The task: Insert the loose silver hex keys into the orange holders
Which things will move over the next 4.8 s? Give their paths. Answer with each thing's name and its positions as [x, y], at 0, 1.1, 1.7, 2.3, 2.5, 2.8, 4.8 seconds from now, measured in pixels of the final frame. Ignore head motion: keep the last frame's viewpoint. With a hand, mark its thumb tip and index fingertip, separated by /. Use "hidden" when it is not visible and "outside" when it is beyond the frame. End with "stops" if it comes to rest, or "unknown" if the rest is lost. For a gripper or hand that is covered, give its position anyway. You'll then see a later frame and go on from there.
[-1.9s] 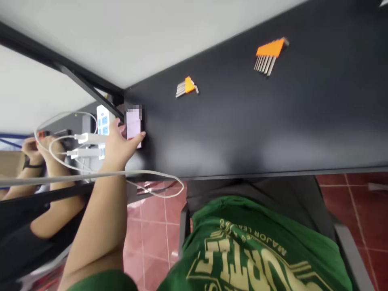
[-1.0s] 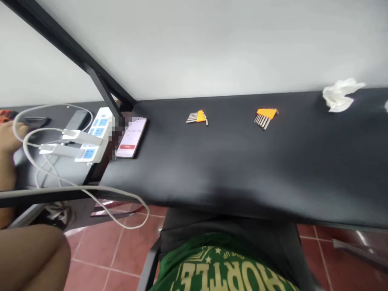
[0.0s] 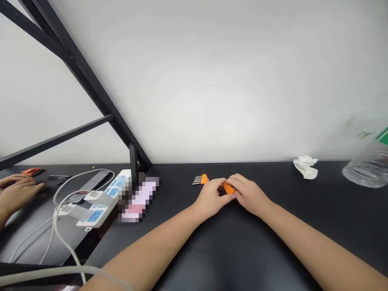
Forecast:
largest silver hex key: hidden hidden hidden hidden [249, 193] [245, 215] [245, 215]
left hand: [236, 196]/[232, 189] [235, 201]/[233, 179] [232, 198]/[229, 180] [228, 196]/[224, 192] stops
right hand: [237, 190]/[226, 187] [230, 183]/[238, 203] [233, 177]/[238, 195] [241, 169]/[252, 184] [244, 174]/[254, 186] [252, 171]/[256, 177] [240, 208]/[234, 204]

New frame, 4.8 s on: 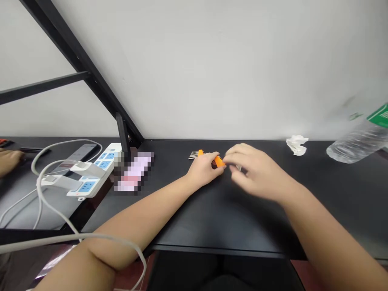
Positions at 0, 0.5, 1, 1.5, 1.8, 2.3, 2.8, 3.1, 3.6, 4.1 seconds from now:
large orange hex key holder: hidden [219, 163] [223, 165] [223, 164] [214, 157] [215, 157] [212, 154] stops
right hand: [236, 175]/[229, 172] [243, 164]/[241, 160] [235, 170]/[233, 168] [229, 155]/[233, 162] [231, 156]/[235, 163] [224, 165]/[228, 171] [232, 166]/[219, 164] [241, 176]/[222, 168] [246, 183]/[228, 168] [233, 174]/[223, 171]

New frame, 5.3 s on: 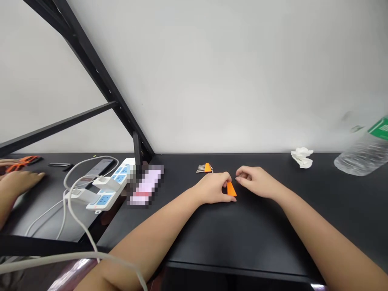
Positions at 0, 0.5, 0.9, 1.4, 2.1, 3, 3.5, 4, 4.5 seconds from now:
large orange hex key holder: [231, 189] [227, 188] [223, 176] [222, 173] [227, 179] stops
largest silver hex key: hidden hidden [243, 180] [234, 177] [233, 186] [232, 185] [231, 188] [237, 192] [234, 189]
silver hex key: hidden hidden hidden hidden [243, 175] [236, 179] [236, 183] stops
left hand: [235, 204]/[229, 187] [231, 197]/[227, 184] [227, 184]/[223, 173] [226, 180]/[222, 169] [230, 188]/[230, 175] [228, 186]/[228, 175] [229, 188]/[229, 175] [230, 188]/[230, 182] [232, 189]/[232, 176]
right hand: [239, 179]/[238, 178] [237, 184]/[234, 184] [255, 179]/[254, 182] [244, 178]/[241, 181] [249, 176]/[247, 178] [247, 183]/[247, 186] [247, 185]/[248, 188] [231, 179]/[236, 180] [256, 175]/[253, 175]

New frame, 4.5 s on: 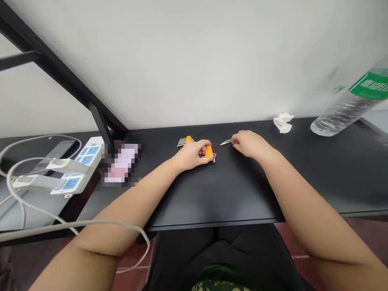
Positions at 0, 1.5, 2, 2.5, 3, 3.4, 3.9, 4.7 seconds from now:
large orange hex key holder: [209, 151] [205, 145] [206, 146] [209, 150] [206, 145] stops
silver hex key: [227, 142] [216, 145] [216, 145] [214, 152] hidden hidden hidden hidden
silver hex key: hidden hidden hidden hidden [224, 144] [225, 149] [214, 144] [211, 147]
left hand: [213, 159]/[213, 147] [208, 152]/[209, 139] [208, 153]/[209, 137] [211, 153]/[213, 139] [203, 152]/[210, 138] [206, 151]/[206, 139] [211, 152]/[207, 139] [206, 148]/[208, 139]
right hand: [237, 144]/[234, 145] [223, 148]/[223, 150] [223, 148]/[223, 149] [209, 148]/[215, 152] [225, 145]/[224, 148] [235, 151]/[235, 152] [220, 149]/[219, 149] [209, 142]/[215, 150]

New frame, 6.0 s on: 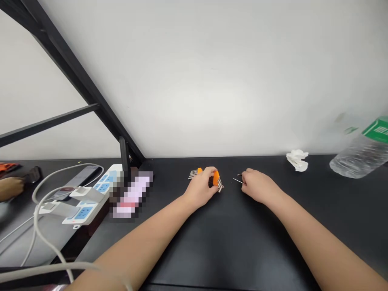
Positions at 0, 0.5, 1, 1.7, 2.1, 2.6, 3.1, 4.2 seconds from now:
large orange hex key holder: [216, 179] [216, 180] [218, 182] [219, 183] [218, 181] [217, 182] [219, 182] [221, 186]
thin silver hex key: [238, 181] [224, 180] [226, 181] hidden hidden hidden hidden hidden
thin silver hex key: hidden hidden hidden hidden [241, 174] [240, 177] [227, 182] [226, 183]
left hand: [216, 186]/[218, 173] [218, 187]/[219, 173] [216, 187]/[221, 176] [217, 189]/[221, 179] [220, 189]/[220, 178] [218, 189]/[221, 178] [216, 188]/[222, 177] [220, 190]/[227, 184]
right hand: [247, 183]/[247, 186] [235, 188]/[233, 188] [231, 184]/[232, 186] [235, 175]/[237, 181] [248, 176]/[246, 178] [248, 181]/[248, 185] [236, 190]/[234, 190] [224, 179]/[228, 182]

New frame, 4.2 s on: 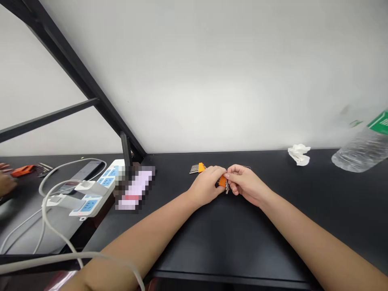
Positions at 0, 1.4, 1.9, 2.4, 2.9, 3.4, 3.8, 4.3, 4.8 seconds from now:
large orange hex key holder: [222, 181] [220, 177] [220, 179] [222, 177] [223, 185] [249, 167] [250, 169] stops
small orange holder with hex keys: [201, 167] [201, 167] [201, 167] [201, 167] [201, 167] [200, 169] [204, 172] [219, 176] [218, 180]
smallest silver hex key: [247, 167] [228, 175] [228, 178] [224, 174] hidden hidden hidden hidden hidden
left hand: [221, 185]/[228, 179] [217, 184]/[227, 173] [217, 184]/[227, 173] [219, 183]/[228, 174] [227, 188]/[230, 177] [202, 173]/[199, 158] [205, 177]/[203, 168] [221, 182]/[221, 172] [219, 184]/[220, 172]
right hand: [225, 174]/[229, 177] [235, 183]/[233, 183] [235, 182]/[233, 182] [225, 171]/[228, 175] [220, 178]/[220, 175] [248, 167]/[246, 161] [233, 170]/[231, 168] [219, 174]/[220, 177] [223, 178]/[223, 184]

